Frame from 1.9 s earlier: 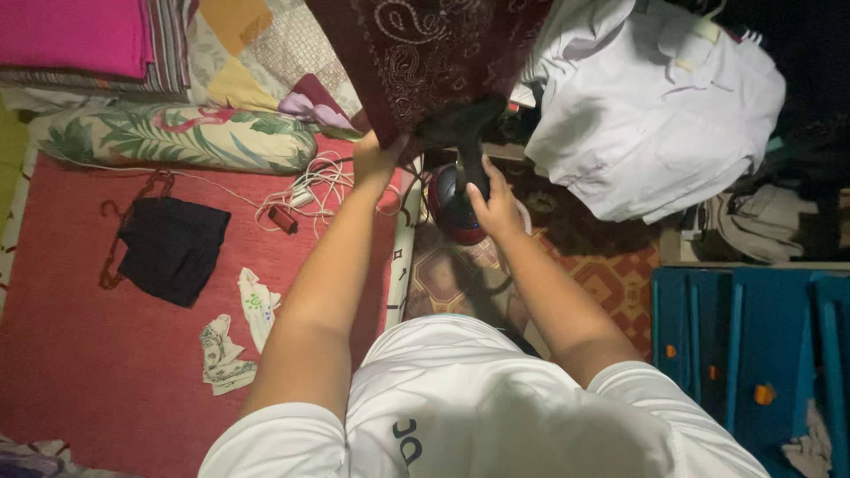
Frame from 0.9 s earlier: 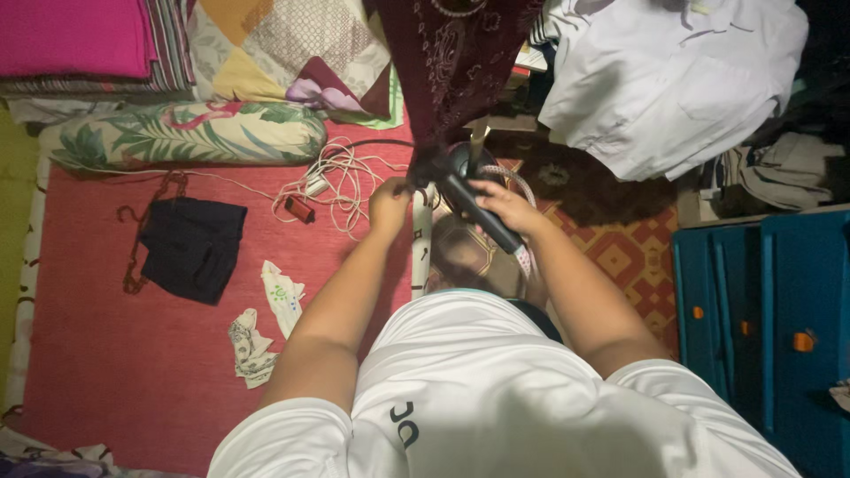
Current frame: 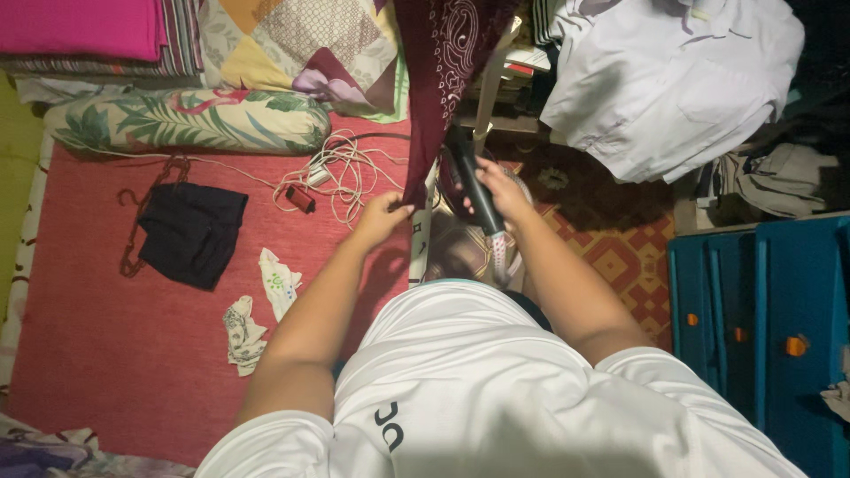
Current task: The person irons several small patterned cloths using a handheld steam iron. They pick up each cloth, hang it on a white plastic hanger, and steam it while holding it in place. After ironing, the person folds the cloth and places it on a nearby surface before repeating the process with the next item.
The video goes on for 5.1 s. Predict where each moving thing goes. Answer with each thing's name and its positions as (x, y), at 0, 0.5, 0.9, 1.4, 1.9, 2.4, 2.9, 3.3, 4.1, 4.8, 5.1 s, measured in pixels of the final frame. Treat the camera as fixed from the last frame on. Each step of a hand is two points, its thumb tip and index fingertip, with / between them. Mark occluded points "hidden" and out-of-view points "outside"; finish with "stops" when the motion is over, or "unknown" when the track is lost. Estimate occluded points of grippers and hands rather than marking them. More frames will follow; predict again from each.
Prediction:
maroon paisley bandana: (445, 66) (453, 75) (473, 84) (463, 104) (463, 107) (474, 95) (468, 62) (444, 64) (430, 20) (441, 10) (440, 15)
black handheld steamer with hose: (471, 179) (492, 186) (558, 147) (549, 135) (591, 149) (588, 162) (565, 159) (512, 44) (487, 7) outside outside
left hand: (411, 210)/(412, 207) (425, 228)/(433, 219) (437, 239)/(454, 220) (466, 247)/(490, 217) (432, 220)/(427, 217) (491, 211)/(494, 198) (540, 191)/(523, 174) (502, 188)/(497, 180) (498, 191)/(495, 194) stops
right hand: (480, 171)/(471, 155) (498, 176)/(495, 159) (548, 170)/(540, 160) (549, 161)/(527, 152) (580, 178)/(558, 163) (583, 199)/(560, 175) (567, 203)/(542, 183) (518, 118)/(543, 60) (479, 81)/(478, 42) (486, 23)/outside (487, 7)/outside

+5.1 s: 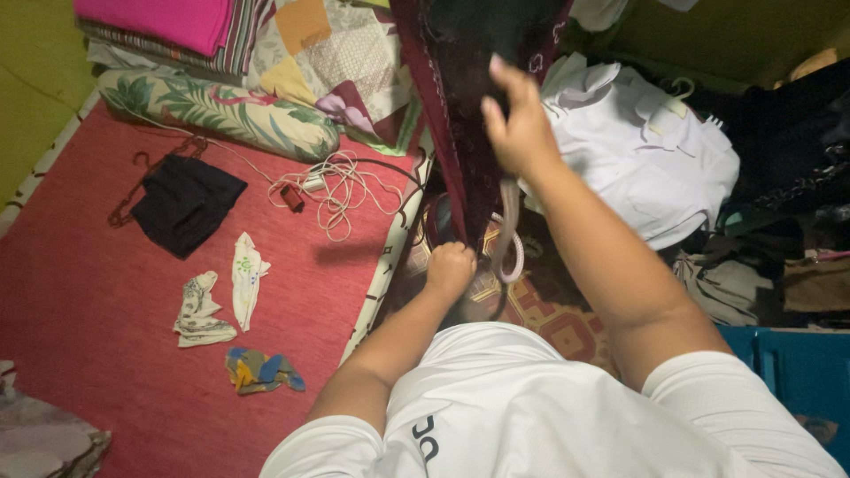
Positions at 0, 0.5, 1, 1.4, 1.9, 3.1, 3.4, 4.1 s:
maroon paisley bandana: (452, 93) (463, 93) (456, 103) (471, 112) (439, 123) (422, 130) (446, 91) (446, 91)
black handheld steamer with hose: (494, 40) (487, 164) (504, 133) (494, 187) (481, 209) (416, 214) (458, 262) (686, 137)
left hand: (473, 261)/(468, 261) (469, 256)/(468, 249) (472, 255)/(468, 245) (473, 252)/(471, 244) (445, 260)/(443, 249) (398, 271)/(382, 256) (349, 265)/(340, 252) (467, 237)/(477, 222)
right hand: (488, 104)/(498, 63) (480, 213)/(479, 185) (484, 192)/(488, 161) (486, 234)/(487, 205) (484, 253)/(486, 228) (438, 249)/(437, 216) (471, 279)/(469, 252) (651, 168)/(698, 153)

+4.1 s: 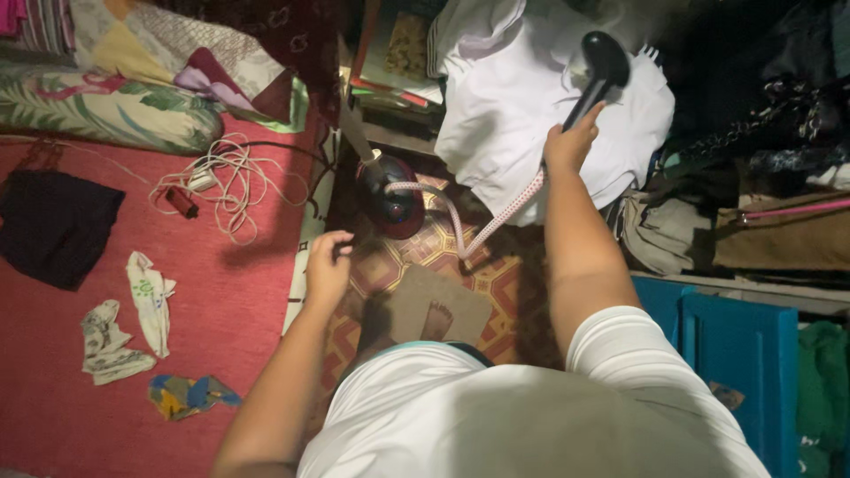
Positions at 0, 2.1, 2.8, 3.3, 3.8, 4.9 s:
maroon paisley bandana: (292, 33) outside outside (236, 66) (164, 149) (156, 285)
black handheld steamer with hose: (595, 82) (548, 106) stops
left hand: (340, 255)/(347, 237) outside (256, 58)/(256, 51) outside outside outside
right hand: (559, 126)/(608, 104) outside outside outside (135, 11)/outside (92, 300)/(79, 293)

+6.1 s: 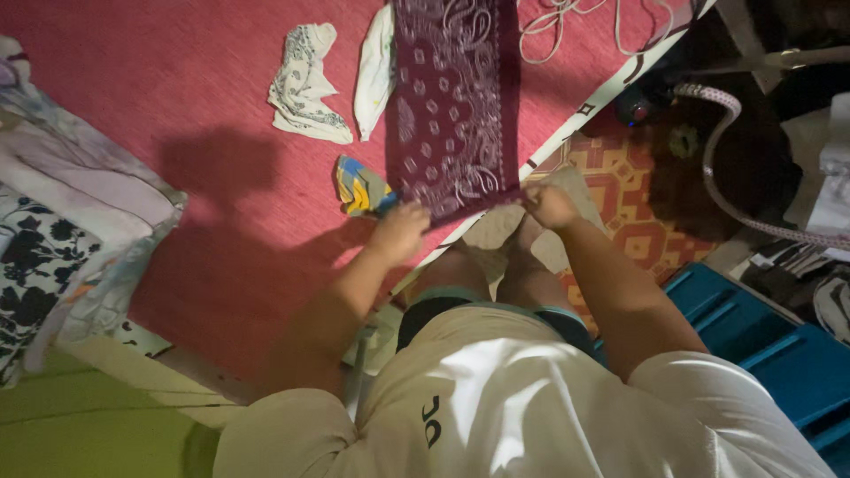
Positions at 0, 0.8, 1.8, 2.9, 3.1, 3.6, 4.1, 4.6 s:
maroon paisley bandana: (454, 106) (454, 114) (447, 95) (446, 138) (439, 123) (437, 110) (466, 110) (466, 110)
cream bandana with black paisley print: (305, 88) (305, 88) (305, 88) (305, 88) (305, 88) (305, 88) (309, 69) (514, 135)
left hand: (420, 234)/(425, 225) (405, 156)/(394, 152) (387, 121)/(386, 128) (418, 205)/(416, 192) (403, 174)/(399, 170) (390, 134)/(386, 142) (312, 86)/(284, 75) (479, 183)/(487, 147)
right hand: (525, 204)/(526, 199) (515, 132)/(527, 124) (533, 97)/(535, 95) (513, 183)/(504, 171) (503, 140)/(498, 129) (491, 91)/(499, 92) (475, 106)/(476, 95) (555, 127)/(546, 108)

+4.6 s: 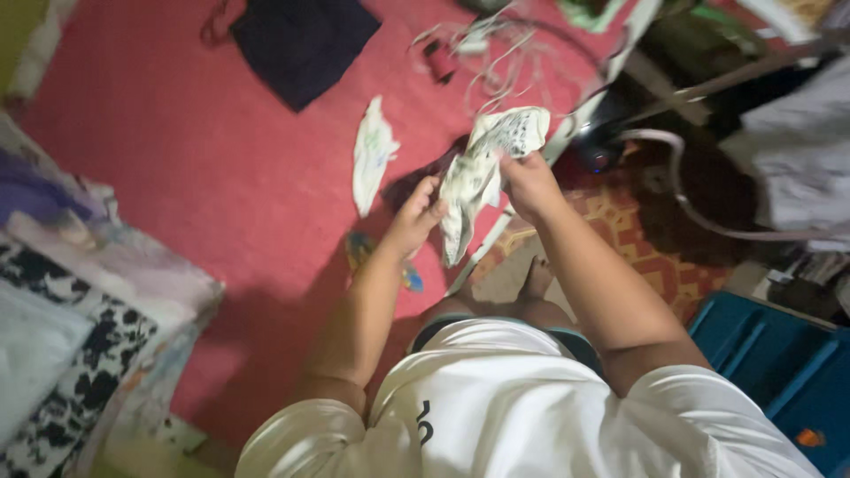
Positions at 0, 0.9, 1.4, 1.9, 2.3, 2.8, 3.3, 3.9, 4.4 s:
cream bandana with black paisley print: (481, 170) outside outside outside outside outside outside outside outside
left hand: (448, 203)/(451, 176) outside outside outside (847, 221)/(845, 208) outside outside outside outside
right hand: (495, 150)/(489, 139) (789, 265)/outside (757, 316)/outside outside outside outside outside outside outside

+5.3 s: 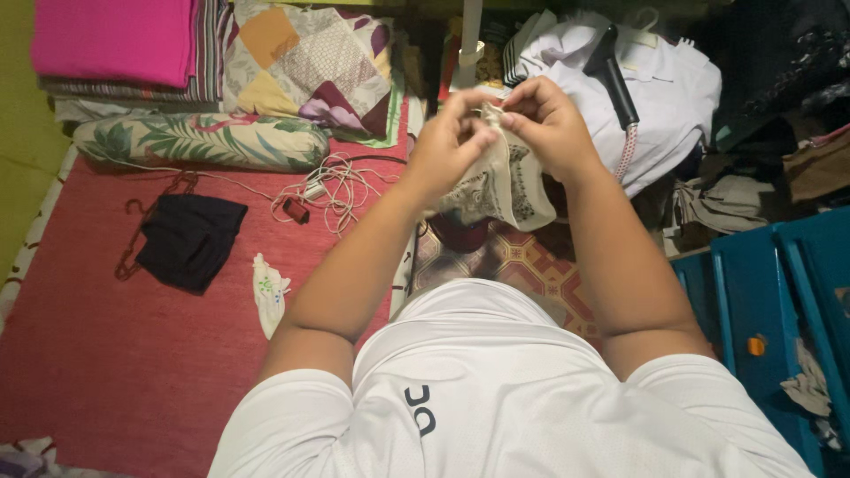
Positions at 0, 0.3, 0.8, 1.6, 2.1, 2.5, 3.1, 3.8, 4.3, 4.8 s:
cream bandana with black paisley print: (498, 179) (492, 190) (478, 126) (522, 5) (422, 86) (375, 40) (377, 17) (376, 22) outside outside
left hand: (492, 140)/(494, 109) (484, 122)/(489, 111) (396, 27)/(394, 31) outside outside outside outside outside outside outside
right hand: (506, 119)/(513, 103) (507, 126)/(513, 112) (592, 90)/(599, 82) outside outside outside outside outside outside outside

